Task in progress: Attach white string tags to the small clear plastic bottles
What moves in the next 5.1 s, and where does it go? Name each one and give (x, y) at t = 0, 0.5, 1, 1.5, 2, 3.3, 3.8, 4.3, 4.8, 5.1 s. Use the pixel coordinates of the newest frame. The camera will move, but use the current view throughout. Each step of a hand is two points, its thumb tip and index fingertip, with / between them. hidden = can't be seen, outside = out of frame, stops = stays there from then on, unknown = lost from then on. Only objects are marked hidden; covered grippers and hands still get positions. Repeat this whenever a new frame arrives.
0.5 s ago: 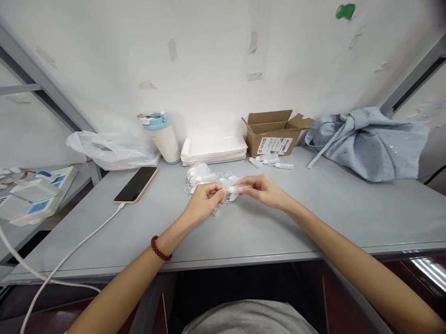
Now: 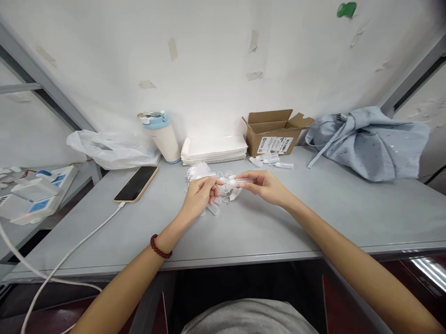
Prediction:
small clear bottle with white cap: (284, 165) (284, 165) (284, 165) (282, 166) (280, 167) (242, 186) stops
small clear bottle with white cap: hidden hidden hidden (257, 163) (242, 173) stops
left hand: (217, 177)/(223, 187) (216, 176)/(218, 179) (214, 175)/(217, 178) (213, 175)/(216, 177) (214, 174)/(216, 177) (230, 185)/(226, 194) (230, 188)/(227, 196) (229, 190)/(227, 198) stops
right hand: (239, 184)/(233, 183) (237, 182)/(235, 179) (237, 181)/(229, 174) (264, 162)/(258, 161) (280, 171)/(274, 168) (240, 187)/(233, 187) (239, 189)/(233, 189) (237, 191)/(231, 191) stops

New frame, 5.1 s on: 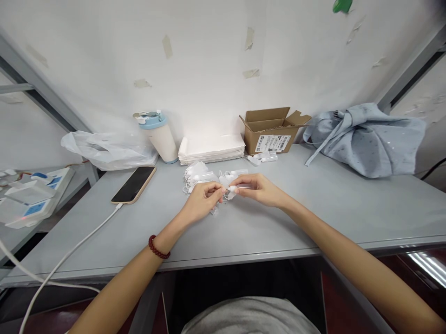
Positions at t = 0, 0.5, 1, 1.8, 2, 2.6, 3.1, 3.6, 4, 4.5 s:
small clear bottle with white cap: (238, 188) (237, 188) (236, 190) (228, 177) (230, 173) (222, 184) (225, 183) (225, 183) (225, 183) hidden
small clear bottle with white cap: (270, 158) (270, 158) (270, 158) (270, 158) (270, 158) (270, 158) (264, 157) (266, 161) (262, 159) (239, 172)
left hand: (227, 189)/(225, 199) (228, 189)/(225, 196) (228, 191)/(225, 198) (214, 174)/(215, 179) (207, 171)/(209, 168) (207, 171)/(209, 171) (206, 171)/(209, 171) (207, 170)/(209, 172) (206, 171)/(209, 172) (216, 176)/(218, 177)
right hand: (234, 191)/(228, 191) (234, 191)/(228, 190) (231, 192)/(226, 192) (233, 182)/(228, 178) (236, 176)/(232, 176) (228, 188)/(221, 187) (267, 160)/(262, 153) (266, 166)/(265, 161) (265, 160)/(263, 160) (248, 169)/(245, 171)

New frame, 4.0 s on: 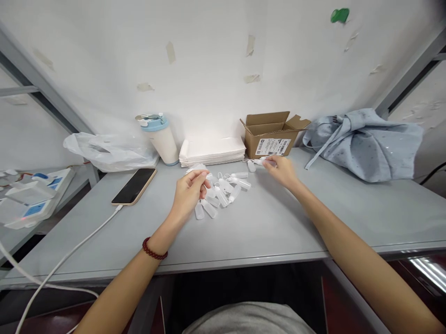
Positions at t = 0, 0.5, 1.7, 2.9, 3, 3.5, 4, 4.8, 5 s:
small clear bottle with white cap: (262, 162) (239, 175) (238, 181) (238, 184) (238, 184) (237, 185) (238, 184) (234, 187) (234, 186)
left hand: (207, 173)/(210, 174) (216, 178)/(218, 179) (225, 186)/(228, 192) (227, 190)/(227, 201) (227, 190)/(225, 201) (227, 191)/(225, 203) (226, 188)/(226, 201) stops
right hand: (265, 163)/(263, 163) (248, 172)/(245, 174) (241, 180)/(237, 181) (239, 183)/(235, 185) (238, 184)/(235, 186) (237, 185)/(236, 184) (236, 184)/(235, 181) (234, 188)/(232, 185) (234, 188)/(232, 186)

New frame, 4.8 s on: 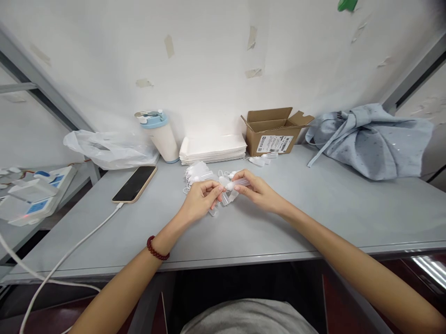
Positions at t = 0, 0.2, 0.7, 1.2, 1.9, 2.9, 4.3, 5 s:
small clear bottle with white cap: (235, 185) (235, 184) (232, 179) (226, 183) (226, 186) hidden hidden hidden
small clear bottle with white cap: (256, 161) (256, 161) (256, 161) (256, 161) (256, 161) (256, 161) (257, 162) (241, 174)
left hand: (225, 186)/(224, 196) (226, 187)/(223, 198) (219, 178)/(222, 184) (213, 173)/(215, 175) (211, 173)/(214, 175) (218, 177)/(221, 182) stops
right hand: (235, 185)/(233, 183) (235, 186)/(233, 184) (237, 178)/(233, 176) (232, 190)/(222, 171) (247, 185)/(245, 183) (241, 174)/(240, 176) (256, 164)/(263, 165) (245, 174)/(243, 177)

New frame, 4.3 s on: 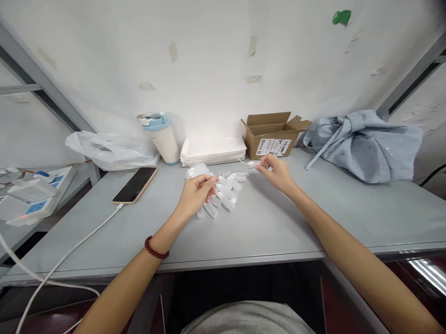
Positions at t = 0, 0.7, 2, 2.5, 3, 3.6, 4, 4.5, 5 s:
small clear bottle with white cap: (256, 164) (241, 176) (239, 178) (238, 179) (237, 184) (236, 187) (236, 189) (234, 179) (230, 182)
left hand: (218, 178)/(219, 184) (218, 178)/(220, 183) (224, 183)/(224, 188) (224, 184)/(224, 189) (224, 187)/(225, 193) (227, 191)/(227, 197) (226, 193)/(226, 199) (213, 174)/(217, 178) (212, 174)/(215, 177)
right hand: (255, 166)/(262, 168) (245, 176)/(242, 179) (242, 177)/(240, 182) (241, 178)/(239, 182) (240, 181)/(236, 185) (238, 186)/(235, 191) (236, 189)/(231, 190) (235, 183)/(230, 172) (234, 184)/(228, 177)

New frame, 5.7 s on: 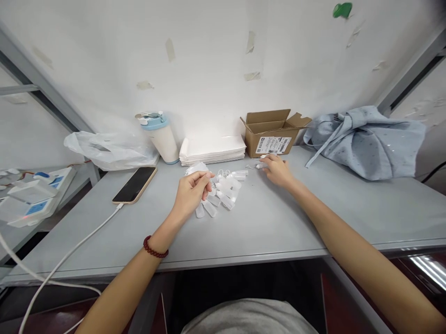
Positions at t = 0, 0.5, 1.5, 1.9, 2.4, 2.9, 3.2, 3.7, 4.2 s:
small clear bottle with white cap: (263, 165) (253, 167) (238, 181) stops
left hand: (212, 174)/(216, 177) (213, 174)/(216, 178) (225, 185)/(226, 191) (225, 185)/(226, 192) (225, 185)/(225, 190) (225, 186)/(226, 194) (224, 186)/(224, 195) (224, 188)/(225, 197) (217, 180)/(222, 190)
right hand: (265, 168)/(259, 163) (252, 168)/(247, 167) (240, 182)/(232, 181) (239, 182)/(233, 181) (239, 182)/(232, 182) (235, 183)/(230, 183) (235, 184)/(230, 184) (234, 185)/(228, 186) (234, 183)/(227, 182)

